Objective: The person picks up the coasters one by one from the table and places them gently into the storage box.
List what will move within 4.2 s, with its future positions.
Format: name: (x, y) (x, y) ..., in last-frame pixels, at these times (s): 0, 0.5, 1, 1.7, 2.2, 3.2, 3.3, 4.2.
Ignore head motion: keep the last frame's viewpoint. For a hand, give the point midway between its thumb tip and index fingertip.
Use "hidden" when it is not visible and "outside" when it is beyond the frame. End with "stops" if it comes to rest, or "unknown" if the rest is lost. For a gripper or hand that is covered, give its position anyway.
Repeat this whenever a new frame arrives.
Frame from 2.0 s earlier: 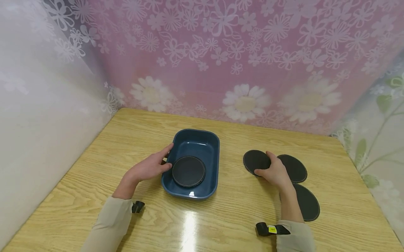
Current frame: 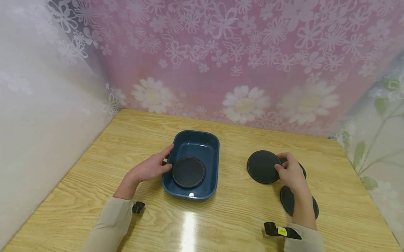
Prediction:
round black coaster: (264, 167) (262, 164) (258, 158) (249, 153) (239, 153) (206, 161) (204, 162) (191, 169)
right hand: (280, 160) (280, 160) (275, 156) (265, 154) (254, 153) (224, 159) (222, 161) (205, 165)

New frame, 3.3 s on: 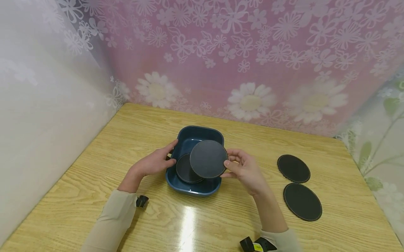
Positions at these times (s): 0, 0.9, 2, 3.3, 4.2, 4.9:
round black coaster: (209, 159) (196, 166) (192, 163) (192, 165) (214, 173) (214, 173)
right hand: (227, 158) (210, 162) (205, 162) (208, 164) (216, 160) (261, 153)

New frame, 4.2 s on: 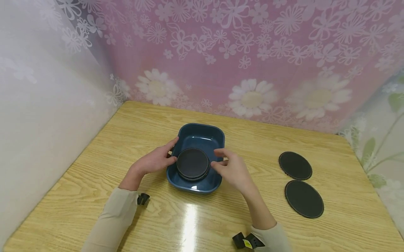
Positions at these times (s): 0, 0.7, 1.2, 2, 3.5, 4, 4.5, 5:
blue storage box: (196, 158) (197, 159) (200, 160) (218, 166) stops
round black coaster: (304, 199) (304, 199) (304, 199) (306, 200) (302, 201) (284, 188) (276, 172) (268, 165)
left hand: (182, 147) (182, 147) (185, 148) (202, 154) stops
right hand: (216, 157) (262, 151) (296, 166) (308, 187) (307, 188) (300, 180) (295, 173) (287, 170)

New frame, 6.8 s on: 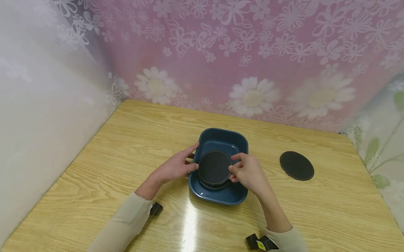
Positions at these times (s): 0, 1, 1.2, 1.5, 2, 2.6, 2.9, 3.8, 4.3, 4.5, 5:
right hand: (234, 163) (232, 168) (232, 168) (233, 167) (239, 163) (251, 157) (266, 154) (302, 165) stops

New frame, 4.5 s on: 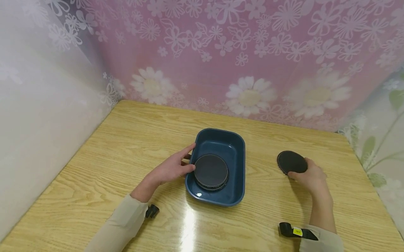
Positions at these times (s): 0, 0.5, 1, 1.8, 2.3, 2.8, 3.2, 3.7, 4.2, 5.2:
round black coaster: (292, 164) (293, 164) (298, 165) (292, 165) (283, 157) (266, 154) (249, 157) (226, 162) (212, 168) (211, 168)
right hand: (302, 164) (302, 165) (310, 165) (311, 165) (299, 157) (282, 153) (267, 155) (245, 160) (231, 162) (229, 162)

